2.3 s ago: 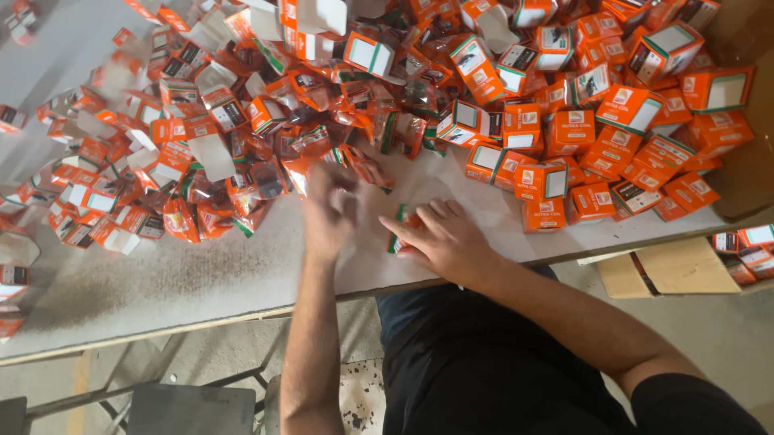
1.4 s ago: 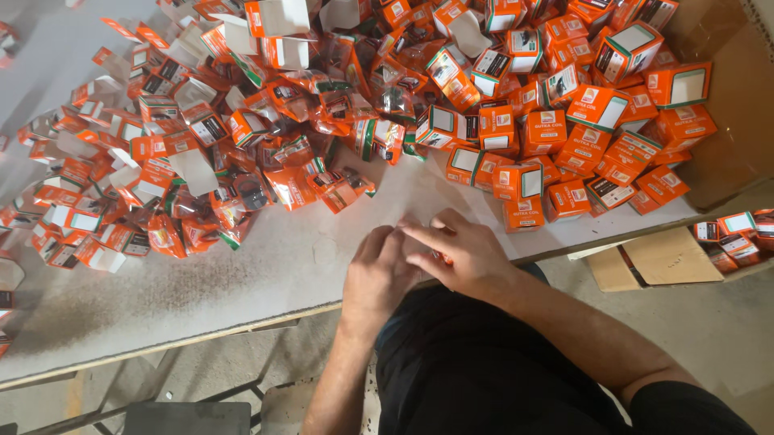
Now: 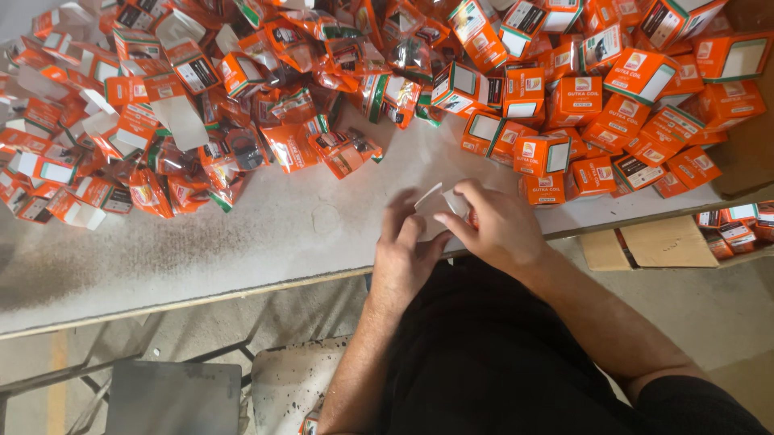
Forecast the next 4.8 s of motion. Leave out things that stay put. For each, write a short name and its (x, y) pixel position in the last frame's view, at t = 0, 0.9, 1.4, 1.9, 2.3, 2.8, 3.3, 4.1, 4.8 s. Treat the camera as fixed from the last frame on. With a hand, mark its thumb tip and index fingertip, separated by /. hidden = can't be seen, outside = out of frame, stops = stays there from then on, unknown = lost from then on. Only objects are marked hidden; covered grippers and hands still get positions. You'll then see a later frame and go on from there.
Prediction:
small orange carton: (435, 215) (438, 215) (441, 208) (438, 216) (446, 228) (443, 226) (447, 220) hidden hidden
orange plastic parts pouch: (473, 219) (444, 222) hidden hidden hidden hidden hidden hidden hidden
orange plastic parts pouch: (348, 151) (348, 151) (348, 151) (348, 151) (348, 151) (348, 151) (348, 151) (353, 151) (382, 188)
left hand: (447, 238)/(424, 220) (451, 239)/(435, 209) (441, 243)/(440, 215) (447, 242)/(439, 226) (439, 241)/(420, 212) (441, 241)/(423, 215) (435, 245)/(434, 231) (358, 174)/(348, 145) outside
right hand: (448, 214)/(460, 195) (453, 218)/(448, 204) (447, 231)/(444, 203) (449, 226)/(448, 201) (452, 232)/(442, 208) (451, 238)/(447, 218) (456, 247)/(445, 228) (553, 88)/(562, 65) (382, 202)/(378, 151)

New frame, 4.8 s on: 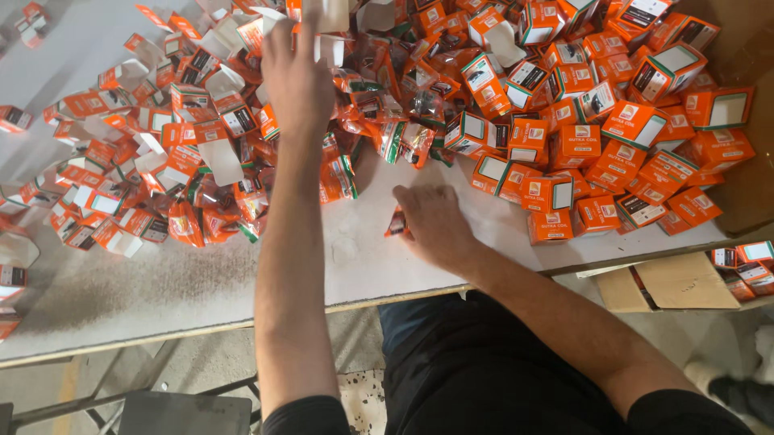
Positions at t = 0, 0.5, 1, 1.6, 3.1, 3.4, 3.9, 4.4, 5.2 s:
orange plastic parts pouch: (398, 224) (426, 253) (468, 243) (493, 240) (456, 247) (461, 250) (462, 246) (464, 243) hidden
small orange carton: (324, 51) (354, 139) (441, 253) (459, 251) (450, 234) (454, 236) (453, 235) (455, 238) (465, 254)
left hand: (316, 50)/(312, 13) (345, 134)/(345, 120) (431, 256)/(425, 231) (466, 267)/(449, 239) (468, 258)/(448, 228) (466, 262)/(443, 231) (454, 265)/(450, 244) (457, 261)/(446, 240) (463, 272)/(442, 252)
right hand: (397, 238)/(394, 191) (427, 264)/(410, 239) (455, 244)/(465, 231) (483, 231)/(487, 230) (463, 254)/(461, 236) (467, 245)/(461, 231) (460, 238)/(465, 236) (467, 258)/(470, 224) (476, 278)/(464, 251)

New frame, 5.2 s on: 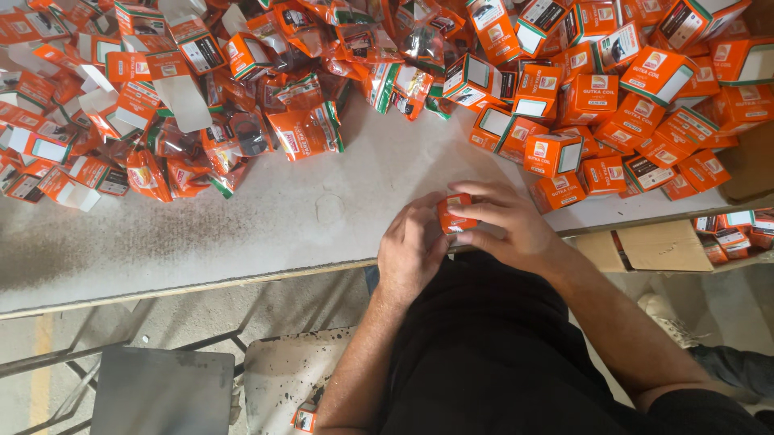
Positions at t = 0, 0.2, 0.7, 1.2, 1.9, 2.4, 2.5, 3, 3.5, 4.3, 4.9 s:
orange plastic parts pouch: (306, 132) (306, 132) (306, 132) (398, 183) (424, 216) (469, 214) (473, 211) (467, 201) (437, 185) (432, 201) (430, 207)
small orange carton: outside outside outside outside outside (434, 195) (431, 197) (429, 193) (420, 185) (426, 190) (426, 193)
left hand: (452, 232)/(433, 212) (457, 233)/(432, 210) (402, 225)/(406, 200) (382, 188)/(384, 158) (328, 29)/outside (420, 229)/(417, 201) (408, 222)/(412, 203) (428, 219)/(412, 189) (428, 224)/(416, 173) (437, 226)/(419, 186) (431, 230)/(421, 183)
right hand: (465, 239)/(455, 211) (458, 227)/(452, 206) (470, 230)/(453, 216) (423, 208)/(422, 163) (427, 217)/(416, 205) (445, 205)/(446, 198) (451, 201)/(450, 189) (449, 221)/(470, 185) (439, 226)/(432, 194) (435, 210)/(433, 189) (446, 215)/(431, 196)

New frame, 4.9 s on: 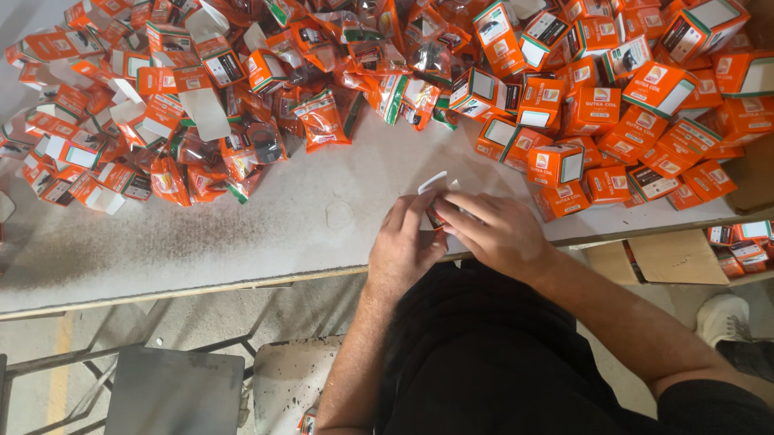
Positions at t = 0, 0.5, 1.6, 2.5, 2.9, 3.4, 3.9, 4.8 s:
small orange carton: (435, 202) (436, 199) (449, 219) (640, 47) hidden hidden hidden hidden
orange plastic parts pouch: hidden hidden hidden (350, 44) (429, 190) (444, 205) (459, 212) (487, 224)
small orange carton: hidden hidden hidden hidden hidden outside (433, 196) (441, 204)
left hand: (440, 238)/(430, 192) (438, 231)/(437, 208) (446, 238)/(420, 222) (365, 66)/(370, 45) (423, 176)/(426, 165) outside (424, 203)/(424, 179) (449, 232)/(431, 187)
right hand: (454, 223)/(440, 204) (450, 216)/(451, 181) (451, 231)/(445, 207) (624, 97)/(636, 66) (413, 224)/(424, 164) (431, 241)/(420, 221) (437, 232)/(432, 209) (478, 249)/(490, 207)

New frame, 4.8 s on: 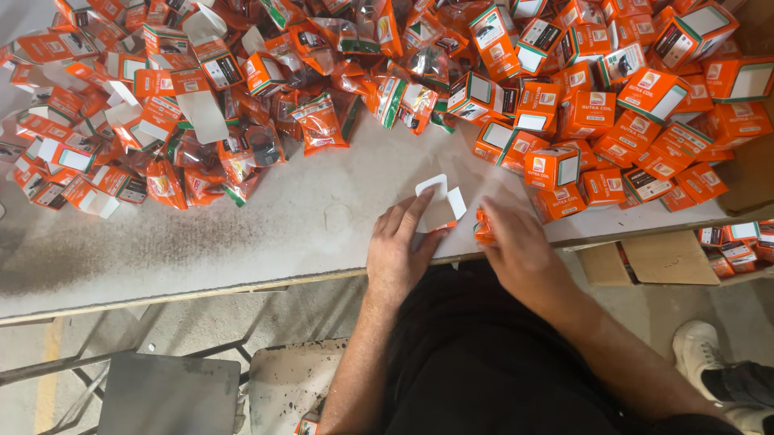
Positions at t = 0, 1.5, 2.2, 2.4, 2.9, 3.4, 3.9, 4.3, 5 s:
orange plastic parts pouch: (484, 226) (437, 217) (443, 207) (447, 211) hidden hidden hidden hidden hidden
orange plastic parts pouch: (319, 123) (319, 123) (319, 123) (319, 123) (319, 123) (319, 123) (319, 123) (319, 123) (382, 212)
left hand: (446, 234)/(428, 189) (436, 237)/(432, 212) (440, 236)/(441, 209) (442, 236)/(438, 214) (438, 232)/(424, 214) (439, 233)/(436, 211) (415, 244)/(422, 215) (362, 177)/(356, 159) (351, 89)/(354, 75)
right hand: (475, 251)/(486, 209) (452, 230)/(437, 198) (454, 218)/(445, 206) (458, 206)/(454, 185) (447, 229)/(437, 206) (444, 223)/(442, 213) (455, 228)/(447, 218) (588, 122)/(582, 114) (379, 228)/(384, 195)

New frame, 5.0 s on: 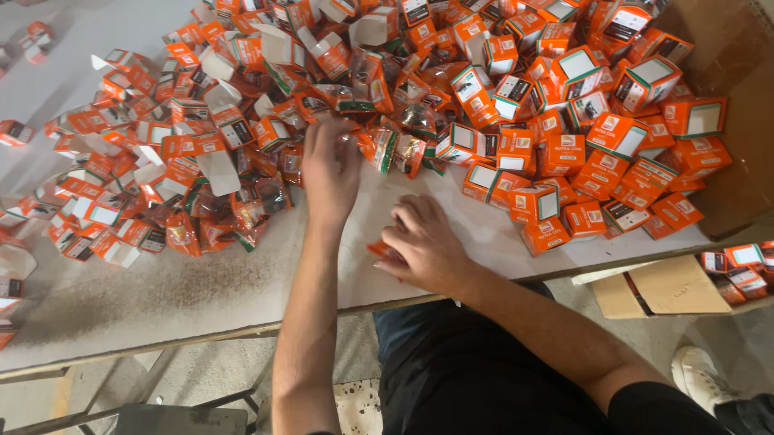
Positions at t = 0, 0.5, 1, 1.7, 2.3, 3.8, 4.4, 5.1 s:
orange plastic parts pouch: (383, 251) (409, 294) (430, 295) (442, 236) (454, 246) (432, 252) hidden hidden
small orange carton: hidden (321, 43) (294, 12) (417, 243) (419, 242) (426, 238) (433, 239) (439, 259)
left hand: (351, 143)/(354, 131) (366, 40)/(353, 5) (355, 47)/(358, 26) (403, 238)/(395, 230) (435, 264)/(413, 231) (435, 271)/(416, 243) (442, 269)/(437, 247) (444, 272)/(419, 252)
right hand: (382, 267)/(385, 236) (414, 300)/(403, 286) (422, 286)/(426, 286) (427, 237)/(434, 226) (445, 259)/(454, 219) (436, 266)/(433, 244) (446, 267)/(438, 243) (442, 269)/(438, 257)

